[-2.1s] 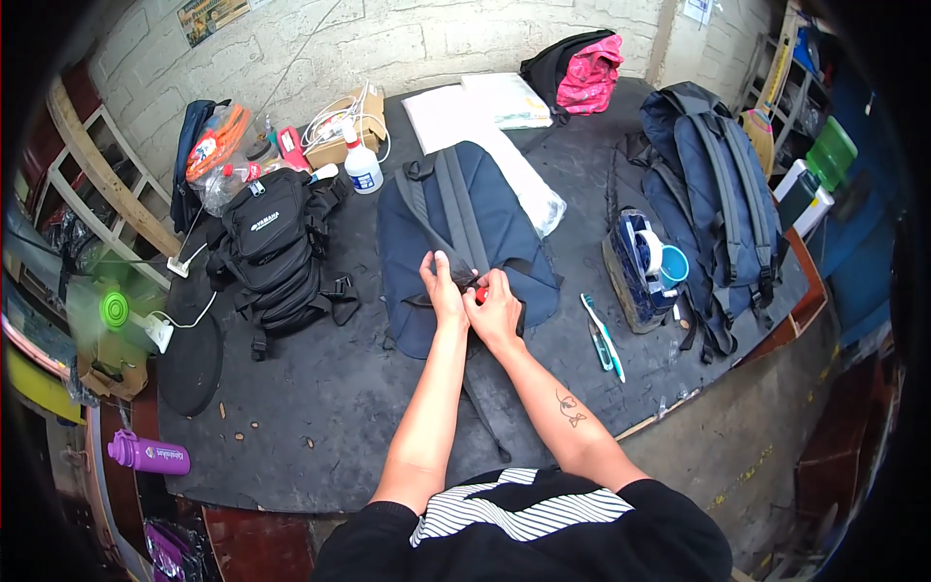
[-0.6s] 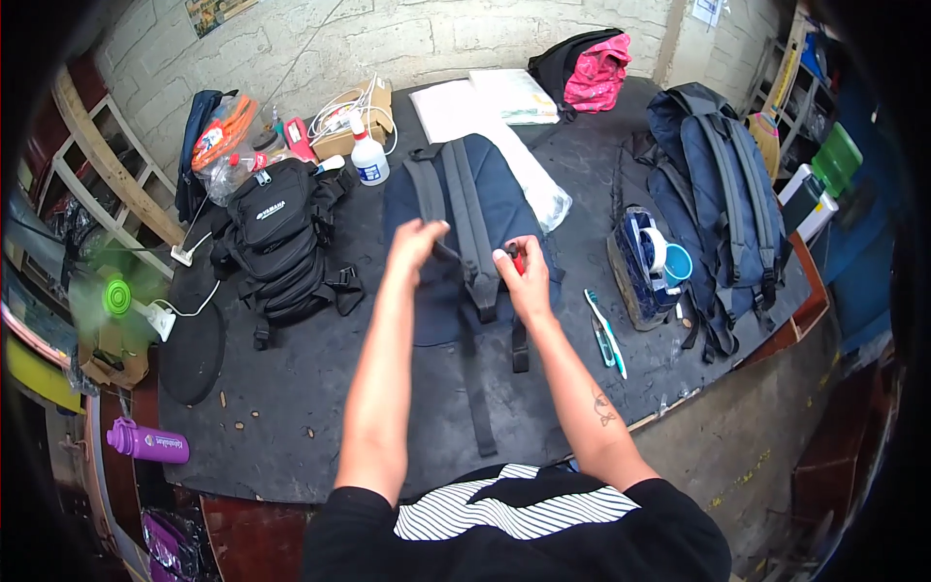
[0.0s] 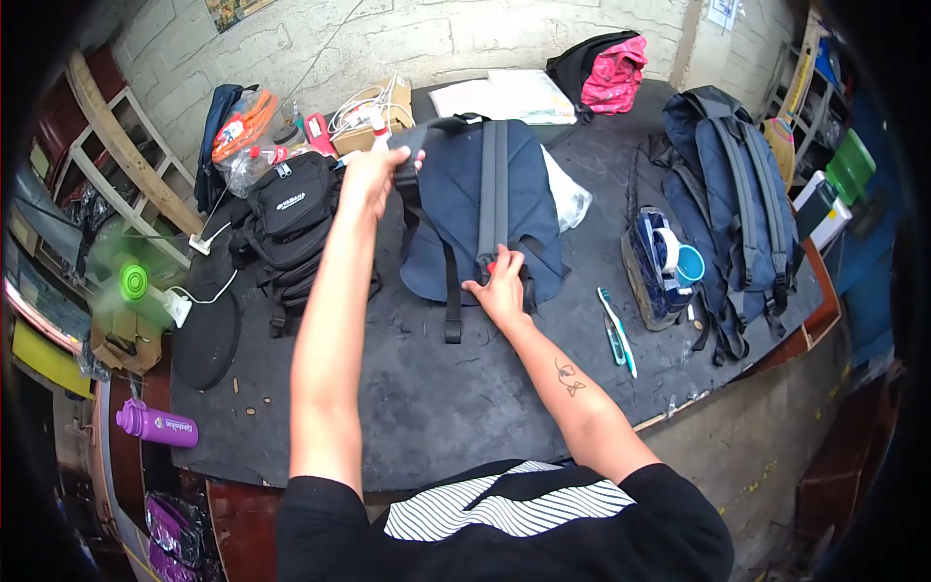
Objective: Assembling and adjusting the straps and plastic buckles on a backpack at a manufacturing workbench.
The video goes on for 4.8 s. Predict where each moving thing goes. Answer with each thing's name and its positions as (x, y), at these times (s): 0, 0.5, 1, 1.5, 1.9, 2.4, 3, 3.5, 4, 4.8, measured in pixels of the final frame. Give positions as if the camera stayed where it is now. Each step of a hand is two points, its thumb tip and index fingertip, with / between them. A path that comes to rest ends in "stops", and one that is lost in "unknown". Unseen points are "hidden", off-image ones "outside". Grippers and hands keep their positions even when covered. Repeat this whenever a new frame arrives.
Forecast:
navy backpack with grey straps: (480, 214) (482, 217) (485, 217) (479, 217) (480, 219) (485, 240) (506, 271) (497, 256) (486, 250) (453, 247)
red lighter: (493, 266) (515, 277) (517, 300) (528, 365) (519, 282) (572, 200) (583, 179) (562, 186) (533, 335) (560, 360)
left hand: (404, 162)/(402, 151) (465, 312)/(461, 289) (464, 283)/(461, 269) (445, 281)/(443, 277) (444, 268)/(442, 258) (434, 226)/(411, 192) (483, 218)/(469, 191) (502, 240)/(523, 238) (498, 278)/(495, 240) (488, 358)/(480, 327)
right hand: (464, 288)/(497, 248) (495, 286)/(518, 284) (505, 318)/(518, 298) (513, 378)/(526, 363) (497, 257)/(497, 260) (532, 215)/(538, 185) (536, 200)/(529, 172) (528, 201)/(533, 186) (527, 340)/(532, 321) (611, 344)/(616, 330)

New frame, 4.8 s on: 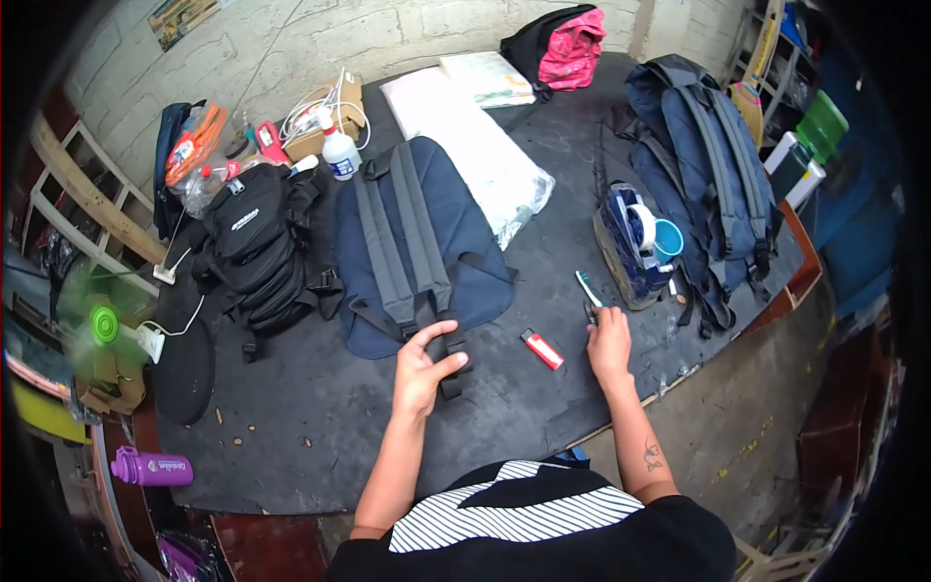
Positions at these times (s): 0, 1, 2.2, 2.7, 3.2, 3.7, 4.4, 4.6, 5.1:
green-handled thread snips: (592, 314) (514, 316) (493, 351) (493, 347) (494, 346) (491, 346) stops
left hand: (467, 360)/(455, 328) (489, 345)/(481, 324) (457, 322)/(457, 315) (458, 323)/(456, 313) (456, 325)/(459, 313) (457, 326)/(456, 315) stops
right hand: (594, 327)/(597, 313) (485, 324)/(489, 320) (494, 325)/(477, 344) (490, 329)/(491, 336) (490, 322)/(492, 332) (480, 327)/(493, 337) (473, 325)/(483, 337) (476, 324)/(481, 339) (477, 325)/(470, 349)

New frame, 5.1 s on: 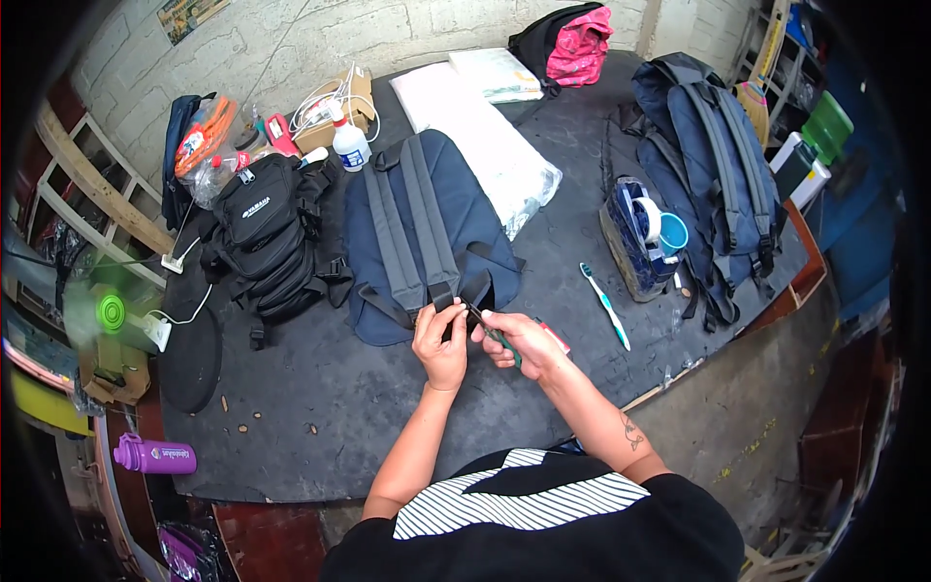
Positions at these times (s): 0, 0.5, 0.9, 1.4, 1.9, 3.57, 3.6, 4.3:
green-handled thread snips: (495, 333) (493, 335) (491, 338) (490, 333) (491, 325) (508, 307) (508, 305) (486, 317)
right hand: (487, 312)/(479, 337) (484, 314)/(483, 338) (486, 310)/(475, 337) (486, 314)/(475, 335) (486, 307)/(484, 329) (504, 291)/(493, 319) (507, 289)/(495, 316) (488, 304)/(483, 331)

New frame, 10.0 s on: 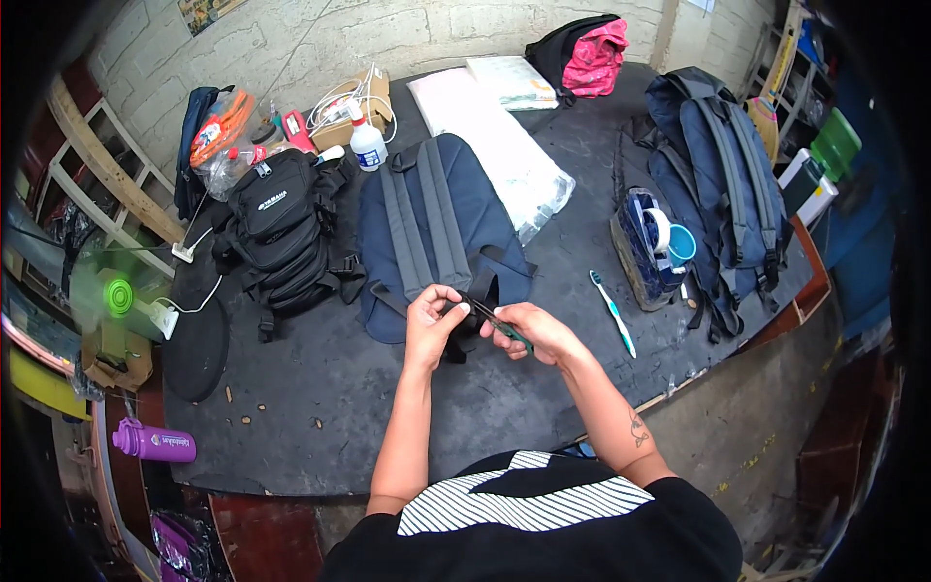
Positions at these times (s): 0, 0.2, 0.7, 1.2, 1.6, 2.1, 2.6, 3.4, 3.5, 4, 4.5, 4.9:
green-handled thread snips: (503, 326) (504, 326) (495, 318) (501, 327) (500, 321) (505, 320) (541, 304) (560, 341) (566, 337) (577, 311) (545, 299) (554, 304)
left hand: (465, 307)/(458, 297) (470, 307)/(462, 299) (473, 308)/(464, 305) (476, 315)/(472, 313) (478, 315)/(473, 314) (483, 317)/(479, 316) (512, 417)/(509, 397) (478, 205)/(478, 218) (485, 215)/(487, 228) (505, 311)/(519, 277) (514, 307)/(529, 302) (511, 299)/(519, 288)
right hand: (496, 309)/(490, 333) (498, 309)/(489, 333) (496, 305)/(486, 325) (497, 306)/(491, 329) (497, 305)/(491, 327) (502, 303)/(498, 327) (516, 308)/(527, 308) (526, 368)/(549, 350) (533, 361)/(556, 345) (545, 321)/(560, 317) (527, 301)/(530, 287) (534, 299)/(535, 296)

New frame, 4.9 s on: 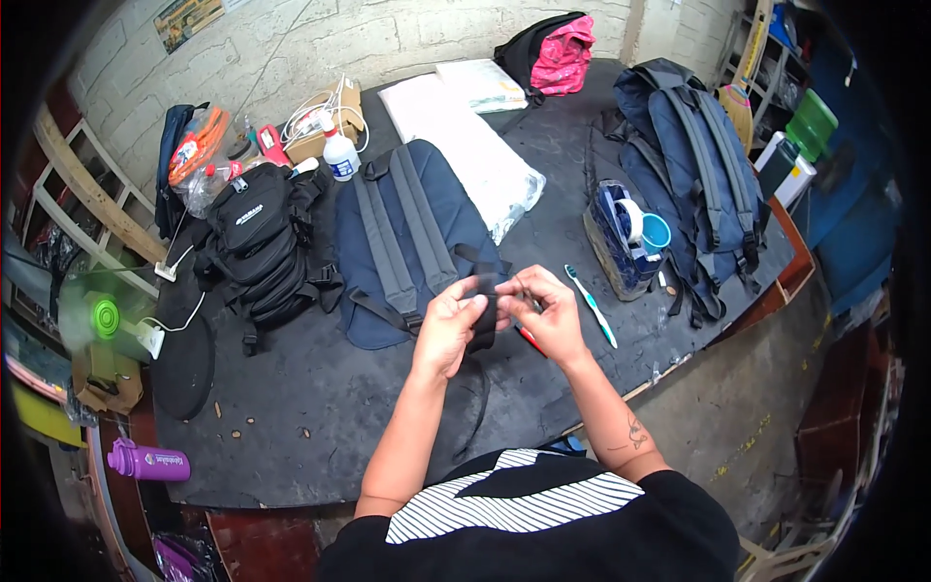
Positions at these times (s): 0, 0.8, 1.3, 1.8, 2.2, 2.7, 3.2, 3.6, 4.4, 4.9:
green-handled thread snips: (528, 298) (561, 267) (538, 286) (541, 270) (532, 273) (529, 285) (541, 275) (535, 283) (561, 265) (543, 280)
left hand: (486, 296)/(494, 285) (499, 312)/(504, 289) (489, 299)/(487, 290) (493, 302)/(496, 294) (503, 307)/(505, 309) (504, 310)/(508, 307) (502, 306)/(505, 302) (495, 299)/(494, 293) (493, 297)/(496, 288) (490, 288)/(492, 290)
right hand: (508, 295)/(509, 292) (533, 264)/(534, 270) (504, 296)/(509, 281) (510, 283)/(511, 270) (513, 268)/(514, 294) (512, 277)/(515, 282) (522, 272)/(519, 282) (502, 302)/(505, 297) (537, 267)/(526, 280) (516, 300)/(510, 289)

